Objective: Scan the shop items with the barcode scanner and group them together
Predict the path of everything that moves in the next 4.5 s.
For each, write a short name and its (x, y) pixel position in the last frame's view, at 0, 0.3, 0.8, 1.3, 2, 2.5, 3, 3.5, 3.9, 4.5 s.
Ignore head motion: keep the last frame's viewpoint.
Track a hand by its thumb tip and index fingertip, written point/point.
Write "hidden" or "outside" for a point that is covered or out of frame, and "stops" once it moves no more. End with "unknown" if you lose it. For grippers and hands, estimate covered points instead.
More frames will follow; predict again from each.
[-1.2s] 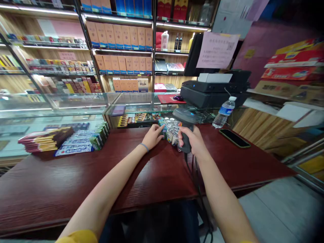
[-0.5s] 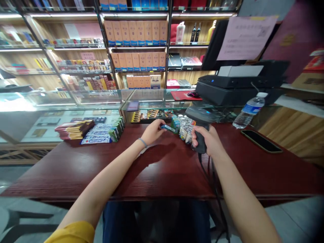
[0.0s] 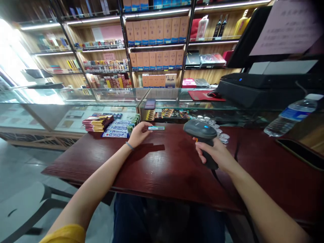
black handheld barcode scanner: (204, 137) (195, 141) (195, 140) (201, 138) (203, 137) (206, 135) (234, 128) (234, 127) (230, 127) (200, 139)
blue-green gum pack: (156, 128) (156, 127) (157, 128) (145, 114) (144, 119) (144, 118) stops
blue-green gum pack: hidden hidden hidden hidden hidden hidden (195, 127) (196, 127) (189, 127) (155, 125)
left hand: (152, 131)/(151, 126) (151, 130)/(151, 125) (152, 130)/(152, 126) (144, 114)/(147, 110) (142, 117)/(145, 114) (143, 116)/(146, 113) (180, 125)/(183, 121) (194, 131)/(198, 124) (187, 130)/(189, 122) (152, 129)/(150, 125)
right hand: (195, 141)/(194, 141) (187, 148)/(192, 152) (187, 147)/(195, 153) (191, 143)/(198, 149) (194, 142)/(200, 151) (196, 140)/(200, 145) (222, 129)/(221, 129) (223, 129)/(221, 129) (219, 129)/(219, 129) (192, 144)/(198, 149)

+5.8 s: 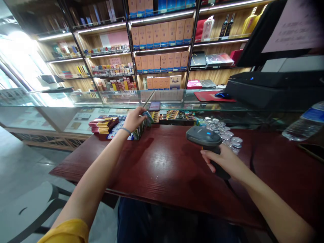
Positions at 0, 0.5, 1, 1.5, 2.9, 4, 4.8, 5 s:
black handheld barcode scanner: (208, 144) (210, 143) (211, 142) (220, 139) (246, 130) (204, 147) (209, 144) (208, 143)
blue-green gum pack: (148, 117) (149, 121) (148, 122) (149, 121) (154, 124) hidden hidden hidden
blue-green gum pack: hidden hidden hidden hidden (200, 127) (158, 127) (149, 120) (147, 122)
left hand: (146, 117)/(146, 113) (145, 121)/(148, 118) (146, 121)/(147, 118) (148, 119)/(149, 116) (197, 131)/(202, 125) (153, 131)/(152, 127) (146, 119)/(149, 112) (146, 122)/(149, 119)
right hand: (199, 151)/(207, 156) (200, 149)/(207, 153) (202, 148)/(208, 153) (208, 143)/(214, 148) (235, 130)/(236, 134) (195, 154)/(202, 160) (198, 149)/(206, 155) (199, 148)/(205, 153)

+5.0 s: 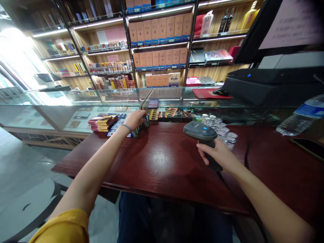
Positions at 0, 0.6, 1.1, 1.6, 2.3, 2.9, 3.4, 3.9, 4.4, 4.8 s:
black handheld barcode scanner: (205, 138) (206, 138) (210, 135) (239, 125) (242, 123) (234, 126) (203, 139) (203, 140) (206, 137) (207, 136)
green gum pack: hidden hidden hidden (202, 122) (203, 120) (188, 122) (160, 126) (160, 126) (154, 120) (144, 122)
left hand: (144, 119)/(147, 116) (143, 121)/(146, 119) (144, 120)/(147, 117) (176, 120)/(178, 117) (196, 125)/(199, 119) (182, 125)/(185, 119) (157, 130)/(155, 126) (156, 129)/(154, 125) (150, 121)/(151, 114) (143, 123)/(146, 120)
right hand: (196, 144)/(201, 148) (196, 144)/(202, 148) (200, 141)/(206, 146) (227, 127)/(227, 129) (230, 125)/(230, 126) (223, 128)/(224, 130) (195, 144)/(201, 145) (194, 146)/(200, 151) (197, 142)/(203, 148) (197, 142)/(203, 146)

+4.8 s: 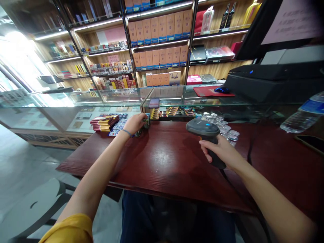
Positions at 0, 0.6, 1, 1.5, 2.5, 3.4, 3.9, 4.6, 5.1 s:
black handheld barcode scanner: (207, 134) (208, 134) (210, 134) (227, 126) (233, 123) (205, 138) (206, 138) (209, 135) (208, 135)
green gum pack: (145, 122) (144, 123) (144, 123) (146, 123) (151, 120) hidden hidden hidden hidden
blue-green gum pack: (200, 118) (200, 118) (200, 118) (200, 118) (199, 116) (159, 119) (158, 119) (143, 118) (144, 126)
left hand: (144, 123)/(147, 119) (143, 123)/(144, 120) (143, 123)/(145, 120) (163, 120)/(163, 115) (198, 121)/(198, 115) (158, 123)/(153, 120) (157, 123)/(154, 119) (144, 118)/(146, 110) (143, 126)/(146, 122)
right hand: (198, 140)/(204, 144) (199, 139)/(205, 143) (200, 138)/(207, 144) (216, 129)/(218, 130) (223, 124)/(225, 127) (196, 143)/(203, 147) (196, 144)/(202, 149) (198, 141)/(206, 147) (198, 141)/(205, 147)

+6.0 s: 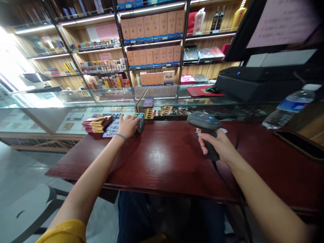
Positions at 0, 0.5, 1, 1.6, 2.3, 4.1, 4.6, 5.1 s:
black handheld barcode scanner: (207, 130) (264, 137) (320, 174) (282, 159) (193, 127) hidden hidden (195, 133)
small pink-labeled candy bottle: hidden (224, 140) (225, 141) (215, 145) (154, 119) (89, 137) (92, 134) (90, 134)
left hand: (137, 126)/(140, 123) (167, 126)/(169, 119) (217, 142)/(223, 129) (212, 143)/(211, 135) (149, 121)/(146, 116) (95, 133)/(89, 131) (97, 131)/(90, 129) (92, 129)/(83, 125)
right hand: (197, 133)/(199, 133) (248, 140)/(245, 140) (292, 174)/(284, 171) (261, 160)/(257, 157) (185, 133)/(190, 138) unknown

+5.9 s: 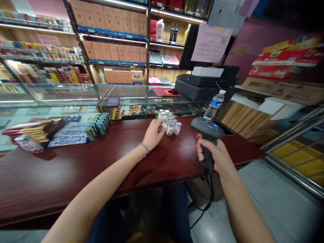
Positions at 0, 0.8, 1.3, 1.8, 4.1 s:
black handheld barcode scanner: (208, 136) (204, 134) (169, 123) (152, 126) hidden
small yellow-labeled candy bottle: (170, 128) (169, 129) (135, 130) (119, 122) (12, 150)
left hand: (164, 129)/(166, 120) (171, 131)/(171, 125) (129, 129)/(130, 122) (114, 127)/(112, 121) (17, 145)/(9, 140)
right hand: (198, 139)/(198, 138) (195, 138)/(195, 137) (161, 128)/(164, 129) (146, 132)/(152, 136) unknown

